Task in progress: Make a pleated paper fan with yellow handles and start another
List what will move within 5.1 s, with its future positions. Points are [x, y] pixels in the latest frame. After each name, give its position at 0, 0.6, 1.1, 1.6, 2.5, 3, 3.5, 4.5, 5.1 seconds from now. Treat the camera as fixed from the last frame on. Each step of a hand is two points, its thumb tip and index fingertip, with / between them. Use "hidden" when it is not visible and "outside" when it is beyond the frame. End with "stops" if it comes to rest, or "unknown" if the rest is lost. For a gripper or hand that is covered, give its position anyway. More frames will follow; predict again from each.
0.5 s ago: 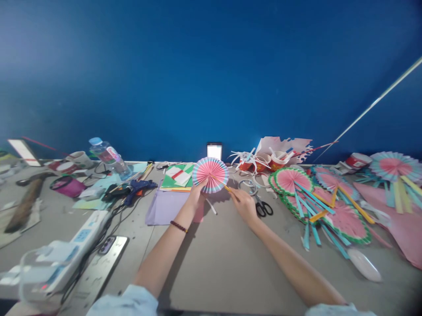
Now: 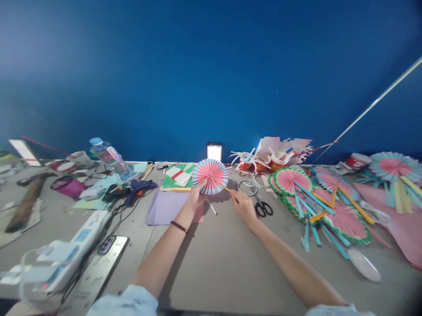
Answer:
pink and blue pleated fan with yellow handles: [210, 176] [213, 177] [227, 166] [326, 188] [310, 183] stops
white paper strip: [212, 207] [212, 207] [212, 207] [212, 207] [212, 207] [226, 210] [236, 214] [230, 188] hidden
left hand: [205, 180]/[204, 174] [191, 175]/[196, 174] [203, 177]/[212, 179] [207, 182]/[215, 182] [212, 184]/[217, 183] [215, 183]/[225, 180] [231, 198]/[242, 206] [192, 238]/[200, 224] [192, 239]/[198, 227]
right hand: [233, 195]/[227, 193] [236, 195]/[231, 192] [252, 186]/[248, 184] [338, 224]/[333, 220] [325, 207]/[329, 200] [240, 224]/[233, 215] [226, 224]/[220, 222] [225, 208]/[220, 199] [208, 184]/[205, 177]

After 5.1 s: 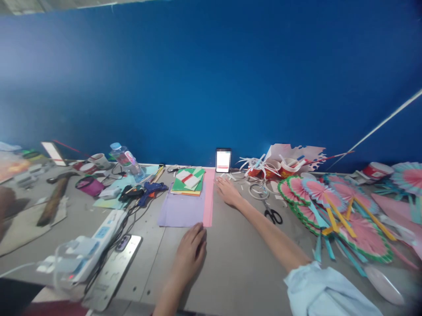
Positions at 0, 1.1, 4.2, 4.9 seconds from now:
pink paper sheet: [208, 197] hidden [233, 212] [228, 215]
right hand: [217, 189]/[214, 182] [220, 211]/[214, 209] unknown

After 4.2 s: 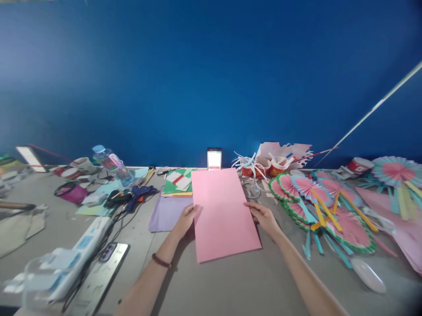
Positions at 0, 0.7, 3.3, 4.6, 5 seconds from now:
pink paper sheet: [223, 213] [218, 217] [227, 229] [218, 239] [218, 240]
left hand: [201, 206]/[204, 208] [196, 205]/[200, 207] [196, 212]/[207, 203] [211, 216]/[210, 207] [211, 216]/[213, 209]

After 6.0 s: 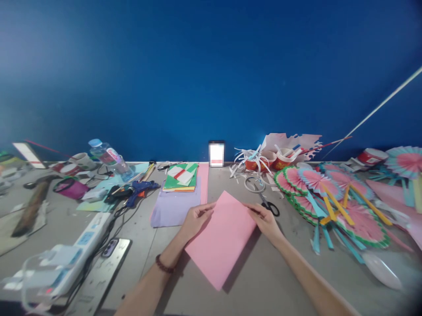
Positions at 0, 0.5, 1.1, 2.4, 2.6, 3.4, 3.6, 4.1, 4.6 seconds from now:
pink paper sheet: [222, 237] [222, 238] [226, 251] [232, 265] stops
left hand: [214, 211]/[216, 205] [215, 211]/[217, 205] [218, 220]/[222, 215] [228, 229]/[233, 224] stops
right hand: [248, 211]/[242, 208] [248, 211]/[242, 207] [248, 210]/[245, 209] [247, 214]/[241, 213] [246, 215]/[242, 214] [246, 214]/[243, 215] [245, 215]/[243, 216] [245, 214]/[246, 218] [246, 213]/[242, 212]

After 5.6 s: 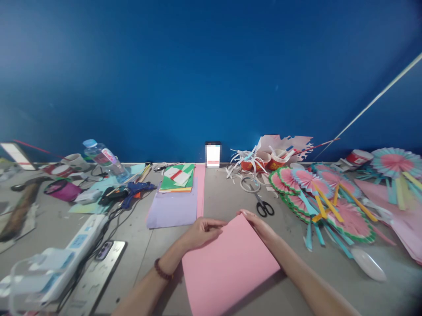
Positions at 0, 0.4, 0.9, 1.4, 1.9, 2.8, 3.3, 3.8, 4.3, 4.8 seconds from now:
pink paper sheet: [228, 265] [228, 265] [229, 265] [229, 266] [228, 265] [228, 265] [226, 262] [227, 261] [236, 247] [227, 196]
left hand: [224, 231]/[230, 224] [224, 231]/[230, 226] [225, 231]/[230, 226] [224, 231]/[230, 226] [224, 231]/[230, 226] [224, 232]/[229, 226] [222, 229]/[227, 224] [221, 227]/[227, 222] [209, 211]/[215, 203] [226, 182]/[230, 179]

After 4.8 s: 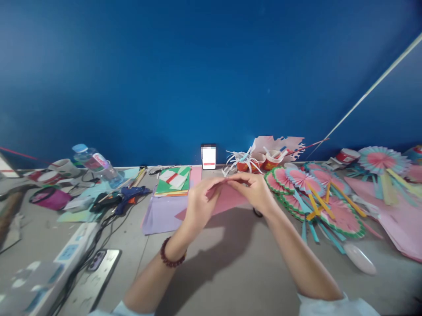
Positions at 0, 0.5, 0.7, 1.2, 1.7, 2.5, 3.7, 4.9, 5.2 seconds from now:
pink paper sheet: [224, 198] [220, 198] [220, 198] [220, 201] [220, 204] [221, 208] [224, 209] [237, 189] [236, 189]
left hand: [223, 185]/[226, 181] [219, 184]/[222, 182] [218, 184]/[220, 180] [219, 185]/[220, 181] [219, 186]/[222, 182] [220, 186]/[222, 182] [221, 190]/[227, 185] [200, 180]/[205, 180] [200, 181]/[204, 179]
right hand: [228, 182]/[225, 181] [227, 183]/[224, 179] [227, 184]/[223, 179] [228, 184]/[224, 179] [228, 185]/[223, 180] [228, 186]/[224, 179] [230, 185]/[226, 185] [262, 161]/[264, 160] [263, 160]/[262, 161]

